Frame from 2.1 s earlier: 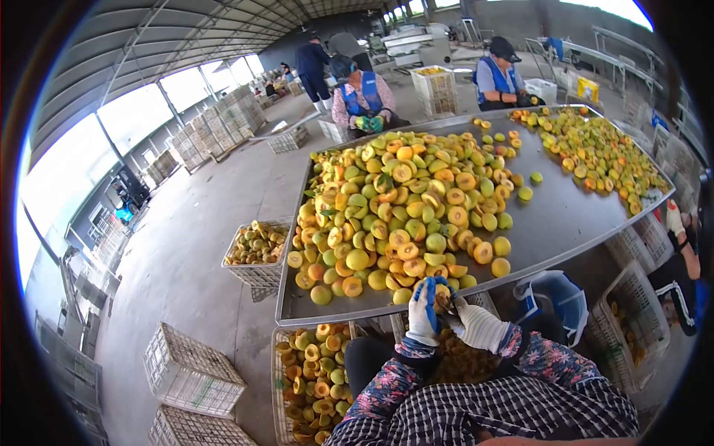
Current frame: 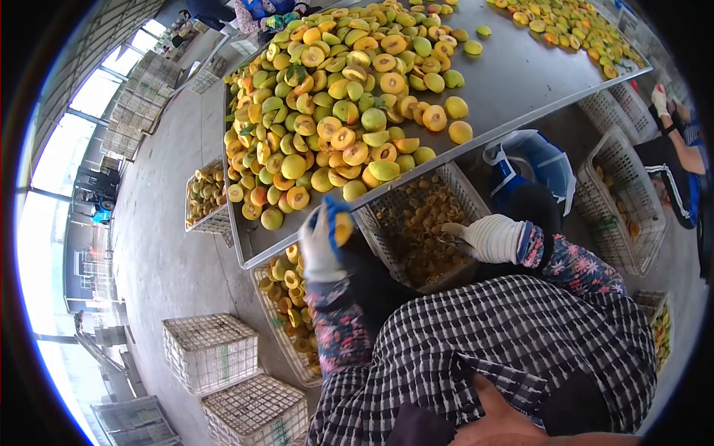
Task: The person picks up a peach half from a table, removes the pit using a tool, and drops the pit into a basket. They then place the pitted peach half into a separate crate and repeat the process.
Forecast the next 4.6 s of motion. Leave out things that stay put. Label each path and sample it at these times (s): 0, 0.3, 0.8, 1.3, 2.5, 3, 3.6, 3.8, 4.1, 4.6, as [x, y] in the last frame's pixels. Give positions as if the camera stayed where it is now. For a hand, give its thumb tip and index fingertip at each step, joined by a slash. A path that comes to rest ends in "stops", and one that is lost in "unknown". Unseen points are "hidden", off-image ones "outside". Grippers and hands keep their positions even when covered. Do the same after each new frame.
metal pitting tool: [451, 240] [451, 233] [444, 218] [416, 186] [412, 187] [417, 210] [412, 199] [420, 209] [413, 205] [413, 203]
yellow peach half: [384, 171] [384, 171] [369, 162] [400, 179] [396, 189] [404, 204] [396, 188] [408, 203] [399, 202] [400, 199]
left hand: [331, 207]/[339, 205] [346, 190]/[330, 187] [366, 166]/[356, 143] [414, 173]/[387, 149] [373, 178]/[395, 163] [365, 179]/[413, 181] [383, 182]/[395, 169] [389, 180]/[411, 181] [363, 186]/[394, 177] [371, 174]/[396, 174]
right hand: [473, 249]/[451, 227] [470, 247]/[451, 223] [454, 232]/[451, 212] [424, 204]/[429, 183] [423, 201]/[427, 189] [427, 220]/[426, 204] [417, 216]/[411, 207] [424, 223]/[421, 212] [417, 217]/[414, 218] [421, 215]/[421, 205]

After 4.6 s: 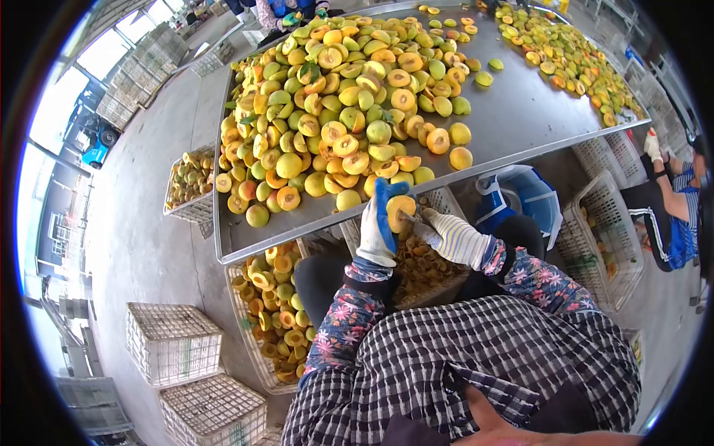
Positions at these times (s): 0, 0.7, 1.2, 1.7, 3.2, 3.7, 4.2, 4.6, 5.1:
metal pitting tool: [411, 219] [411, 222] [414, 222] [428, 231] [423, 245] [416, 250] [402, 260] [410, 257] [412, 253]
yellow peach half: [400, 213] [405, 210] [411, 211] [423, 215] hidden hidden hidden hidden hidden
left hand: [375, 184]/[399, 188] [390, 184]/[407, 193] [394, 183]/[412, 191] [410, 187]/[421, 194] [279, 345]/[281, 347] [274, 266]/[254, 258] [296, 252]/[287, 252] [275, 248]/[259, 251] [274, 316]/[266, 323]
right hand: [418, 231]/[418, 221] [409, 231]/[408, 238] [414, 231]/[412, 240] [427, 235]/[421, 247] [422, 251]/[422, 251] [419, 258]/[422, 258] [402, 271]/[409, 271] [411, 268]/[418, 267] [415, 262]/[423, 265]

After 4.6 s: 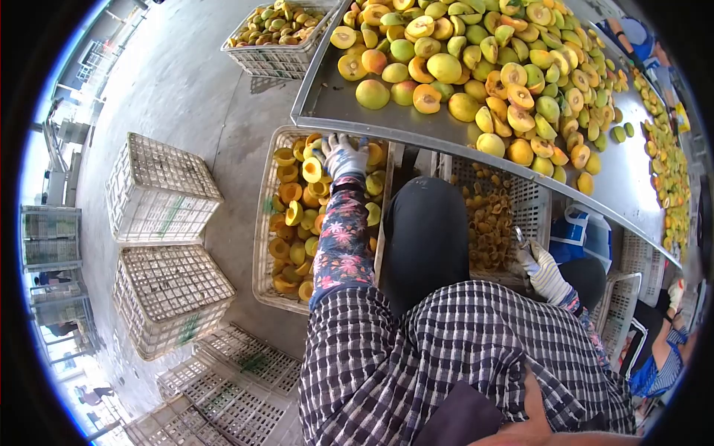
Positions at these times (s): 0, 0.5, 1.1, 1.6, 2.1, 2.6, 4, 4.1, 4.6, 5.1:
metal pitting tool: [521, 241] [522, 238] [524, 237] [522, 242] [522, 245] [519, 244] [509, 241] [516, 244] [555, 241] [577, 216]
yellow peach half: [520, 97] [520, 97] [520, 97] [520, 97] [520, 97] [520, 97] [520, 97] [514, 79] [569, 135] [576, 200]
left hand: [363, 140]/[338, 133] [311, 214]/[294, 216] [322, 181]/[304, 172] [287, 143]/[274, 137] [293, 153]/[285, 148] [285, 163]/[273, 173] [529, 91]/[499, 88] [532, 97]/[503, 87] [579, 134]/[569, 120] [577, 173]/[579, 173]
right hand: [520, 252]/[519, 254] [523, 248]/[523, 254] [523, 250]/[524, 252] [523, 254]/[521, 246] [524, 253]/[521, 251] [519, 255]/[518, 248] [523, 240]/[510, 240] [520, 248]/[511, 246] [554, 259]/[547, 246] [574, 232]/[581, 224]

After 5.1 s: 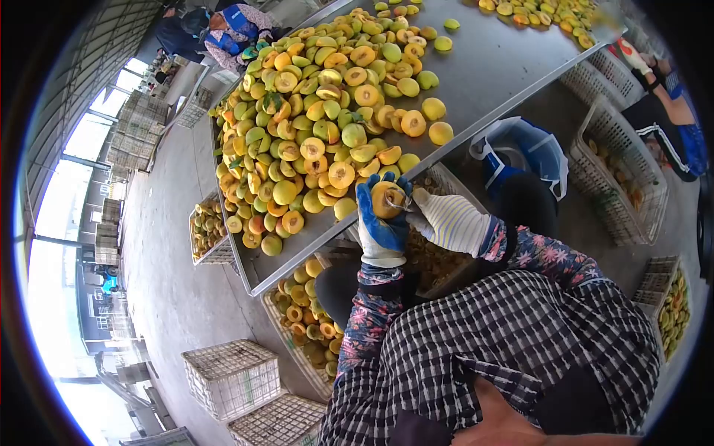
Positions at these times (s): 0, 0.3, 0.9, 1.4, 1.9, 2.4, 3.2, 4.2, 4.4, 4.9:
metal pitting tool: [403, 205] [405, 217] [398, 229] [410, 224] [442, 244] [433, 235] [397, 186] [399, 216] [399, 221] [401, 230]
yellow peach half: [387, 200] [390, 206] [392, 217] [404, 213] hidden hidden hidden hidden hidden hidden
yellow peach half: [341, 175] [341, 175] [341, 175] [341, 175] [341, 175] [340, 173] [383, 201] [385, 212] [385, 215] [391, 218]
left hand: [358, 191]/[374, 177] [369, 191]/[382, 185] [364, 189]/[393, 197] [385, 184]/[404, 192] [277, 251]/[285, 250] [346, 172]/[322, 164] [354, 193]/[368, 179] [355, 202]/[369, 195] [372, 204]/[372, 197] [370, 196]/[387, 198]
right hand: [413, 219]/[416, 203] [415, 231]/[415, 215] [403, 240]/[409, 252] [414, 229]/[418, 249] [450, 255]/[448, 238] [443, 242]/[439, 231] [404, 206]/[393, 181] [416, 230]/[412, 211] [415, 236]/[409, 218] [402, 242]/[394, 236]

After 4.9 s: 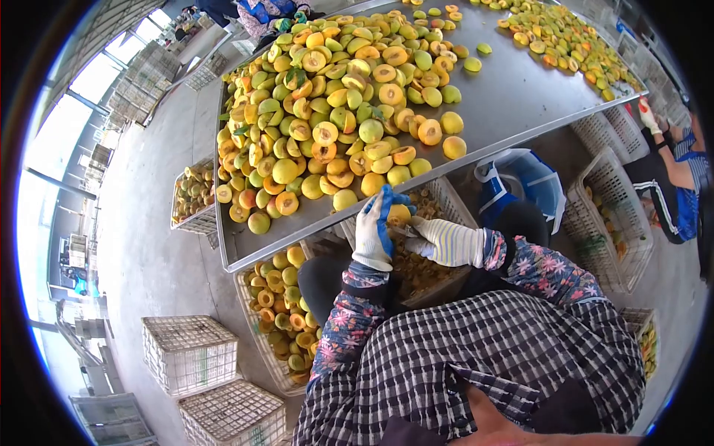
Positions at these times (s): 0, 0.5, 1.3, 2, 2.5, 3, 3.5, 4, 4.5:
metal pitting tool: [405, 231] [409, 226] [426, 249] [422, 245] [383, 201] [387, 217] [390, 223] [400, 223] [414, 225]
yellow peach half: hidden hidden hidden [302, 181] [368, 193] [378, 207] [381, 210] [386, 218] [398, 215]
left hand: [383, 190]/[398, 196] [389, 186]/[404, 192] [277, 233]/[266, 230] [295, 175]/[296, 172] [329, 180]/[360, 170] [356, 187]/[370, 183] [348, 185]/[383, 186] [358, 183]/[396, 199] [405, 190]/[410, 204]
right hand: [405, 242]/[396, 236] [417, 230]/[414, 251] [440, 262]/[440, 247] [431, 260]/[435, 245] [394, 217]/[397, 193] [405, 233]/[405, 214] [398, 230]/[388, 226] [404, 227]/[404, 250] [423, 230]/[421, 252]

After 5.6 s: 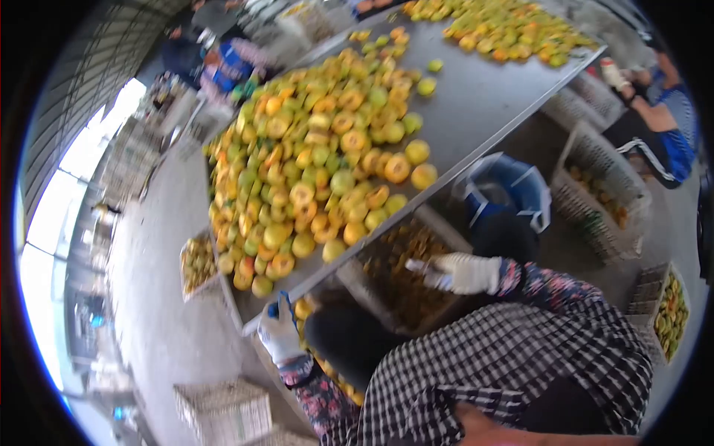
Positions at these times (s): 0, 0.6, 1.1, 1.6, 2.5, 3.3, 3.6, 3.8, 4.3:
metal pitting tool: [422, 268] [412, 261] [386, 254] [384, 245] [389, 241] [390, 254] [392, 245] [396, 245] [386, 251]
yellow peach half: [334, 250] [333, 247] [353, 252] [373, 250] [371, 253] [379, 250] [379, 243] [383, 239] [374, 244]
left hand: [282, 297]/[284, 304] [343, 242]/[314, 235] [325, 242]/[341, 228] [359, 243]/[365, 227] [347, 242]/[362, 236] [351, 236]/[370, 229] [354, 227]/[367, 223] [359, 227]/[373, 223] [349, 239]/[365, 233]
right hand: [427, 280]/[423, 276] [418, 277]/[418, 275] [396, 273]/[397, 259] [391, 250]/[389, 245] [400, 262]/[405, 245] [400, 268]/[403, 251] [404, 261]/[405, 245] [401, 258]/[402, 238] [390, 264]/[395, 252]

